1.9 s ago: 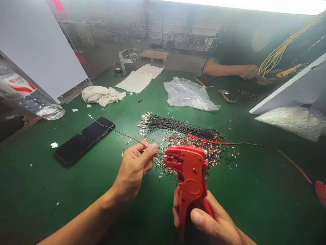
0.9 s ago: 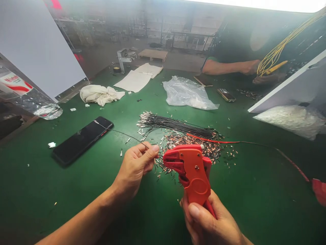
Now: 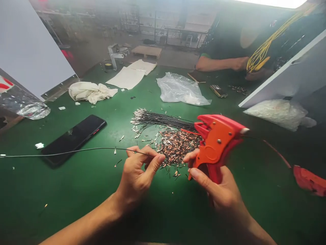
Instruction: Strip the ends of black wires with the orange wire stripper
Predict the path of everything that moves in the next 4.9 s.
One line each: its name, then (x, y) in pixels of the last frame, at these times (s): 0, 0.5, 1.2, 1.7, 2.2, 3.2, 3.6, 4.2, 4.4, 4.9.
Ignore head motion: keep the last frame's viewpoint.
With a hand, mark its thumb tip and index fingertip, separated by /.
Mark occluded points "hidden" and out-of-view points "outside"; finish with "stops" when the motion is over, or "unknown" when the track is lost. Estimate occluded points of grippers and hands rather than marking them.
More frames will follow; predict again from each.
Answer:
orange wire stripper: (212, 150) (205, 155) (198, 150) (205, 147) (190, 166) (188, 169) stops
single black wire: (94, 148) (120, 175) (170, 212) (134, 180) (97, 146) (100, 159) (102, 159) (99, 163) (98, 164) (101, 157)
left hand: (163, 156)/(161, 163) (178, 173)/(177, 178) (182, 185)/(189, 191) (172, 170)/(177, 175) (142, 140)/(143, 150) (150, 149)/(153, 153) (151, 151)/(155, 154) (151, 151)/(154, 154) (151, 150)/(153, 154) (152, 147)/(152, 155)
right hand: (192, 167)/(189, 162) (186, 170)/(185, 165) (187, 166)/(186, 163) (188, 162)/(187, 159) (191, 204)/(178, 187) (188, 200)/(177, 195) (188, 202)/(176, 202) (186, 194)/(183, 203) (183, 192)/(183, 203) (181, 188)/(183, 196)

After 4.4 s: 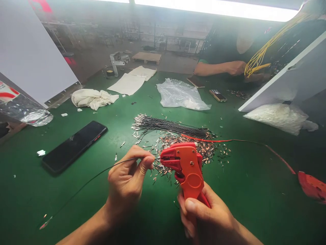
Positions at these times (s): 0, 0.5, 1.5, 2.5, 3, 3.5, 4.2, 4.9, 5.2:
orange wire stripper: (193, 177) (192, 179) (198, 170) (175, 192) stops
single black wire: (100, 174) (103, 166) (100, 168) (107, 177) (127, 185) (122, 231) hidden hidden hidden
left hand: (152, 159)/(154, 162) (153, 155)/(153, 163) (137, 149)/(145, 160) (157, 164)/(162, 170) (165, 168)/(172, 168) (172, 180)/(178, 184) (170, 185)/(167, 202) (170, 183)/(167, 198) (167, 179)/(166, 193)
right hand: (185, 203)/(185, 214) (183, 198)/(185, 206) (197, 192)/(178, 191) (175, 180)/(172, 165) (180, 168)/(177, 173) (182, 174)/(178, 178) (179, 182)/(179, 188) (178, 184)/(181, 188) (175, 178)/(179, 183)

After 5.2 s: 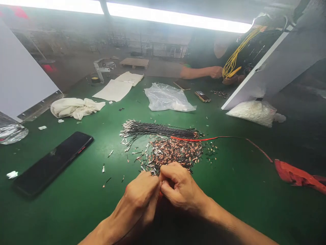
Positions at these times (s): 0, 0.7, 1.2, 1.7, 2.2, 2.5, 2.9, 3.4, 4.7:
orange wire stripper: (160, 195) (160, 195) (160, 195) (160, 195) (160, 195) (153, 204) (151, 197) (178, 143) (168, 155)
single black wire: hidden (129, 223) (119, 211) (106, 202) (110, 185) (84, 191) (76, 205) (76, 217) hidden
left hand: (157, 185)/(156, 200) (155, 182)/(152, 198) (153, 173)/(152, 187) (155, 172)/(151, 191) (153, 167)/(150, 179) (137, 155)/(133, 170) (130, 158)/(128, 173) (128, 162)/(127, 176) (136, 180)/(141, 186)
right hand: (166, 182)/(169, 188) (169, 176)/(169, 181) (166, 173)/(160, 174) (163, 183)/(157, 174) (170, 175)/(165, 179) (176, 235)/(170, 191) (176, 208)/(172, 187) (194, 184)/(175, 148) (182, 205)/(161, 178)

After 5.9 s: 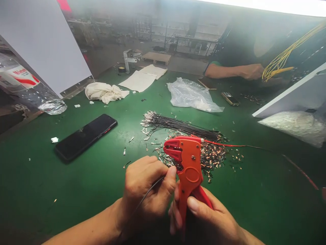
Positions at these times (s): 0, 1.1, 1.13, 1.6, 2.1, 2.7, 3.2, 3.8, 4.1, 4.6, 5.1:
orange wire stripper: (190, 174) (191, 171) (192, 170) (208, 155) (209, 154) (218, 154) (205, 154) (200, 173) (194, 180) (195, 181) (199, 180)
single black wire: (143, 199) (131, 207) (129, 206) (126, 178) (134, 154) (131, 205) (160, 221) (118, 145) stops
left hand: (170, 168)/(170, 185) (171, 167)/(168, 185) (170, 166)/(167, 185) (183, 169)/(179, 187) (176, 154)/(167, 168) (183, 182)/(186, 188) (196, 214)/(188, 220) (154, 134)/(149, 149) (152, 135)/(151, 147) (153, 135)/(153, 147) (155, 136)/(153, 147)
right hand: (188, 199)/(178, 207) (190, 187)/(185, 207) (191, 186)/(184, 204) (206, 179)/(187, 172) (206, 182)/(187, 179) (198, 192)/(189, 160) (203, 207)/(183, 166) (192, 210)/(178, 183) (181, 215)/(172, 197) (191, 217)/(175, 195) (194, 212)/(179, 200)

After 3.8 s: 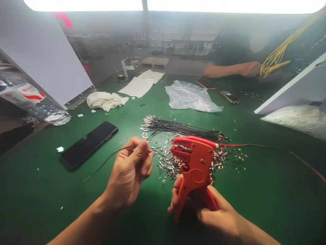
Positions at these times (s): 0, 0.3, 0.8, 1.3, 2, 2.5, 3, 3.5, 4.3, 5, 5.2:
orange wire stripper: (197, 176) (191, 184) (193, 184) (196, 183) (203, 172) (196, 170) (193, 172) (193, 175) (196, 176) (201, 178) (200, 176)
single black wire: (115, 153) (113, 156) (114, 155) (113, 154) (132, 149) (135, 177) (133, 172) (133, 169) (114, 178) (111, 183) (110, 180)
left hand: (148, 140)/(146, 155) (147, 141)/(147, 152) (148, 141)/(149, 152) (149, 142)/(149, 153) (141, 147)/(151, 174) (161, 152)/(164, 159) (161, 153)/(163, 159) (159, 154)/(164, 157) (157, 155)/(165, 158) (161, 154)/(163, 157) (161, 152)/(161, 156)
right hand: (191, 215)/(177, 186) (181, 220)/(172, 201) (190, 221)/(175, 199) (192, 216)/(178, 204) (202, 201)/(192, 203) (193, 196)/(194, 205) (199, 204)/(187, 202) (197, 204)/(183, 205) (194, 202)/(187, 210) (201, 202)/(197, 221) (201, 198)/(195, 216)

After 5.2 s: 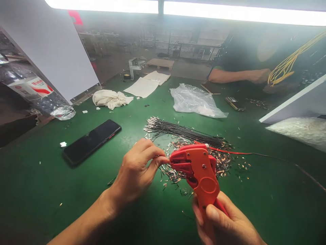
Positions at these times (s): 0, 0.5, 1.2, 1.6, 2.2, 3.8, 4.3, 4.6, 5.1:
orange wire stripper: (206, 184) (205, 183) (207, 174) (183, 210) (174, 208) (180, 203) (180, 203) (180, 203) (168, 207)
single black wire: (114, 180) (115, 179) (158, 147) (158, 145) (129, 182) (133, 184) (133, 183) (135, 182) (125, 161)
left hand: (166, 156)/(166, 160) (165, 155)/(163, 162) (158, 150)/(159, 152) (152, 148)/(155, 149) (175, 176)/(177, 183) (175, 185)/(176, 200) (177, 188)/(175, 202) (180, 191)/(177, 199) (163, 167)/(169, 162)
right hand: (207, 207)/(198, 224) (205, 204)/(203, 227) (214, 196)/(189, 197) (185, 225)/(185, 207) (181, 212)/(185, 190) (206, 177)/(198, 178) unknown

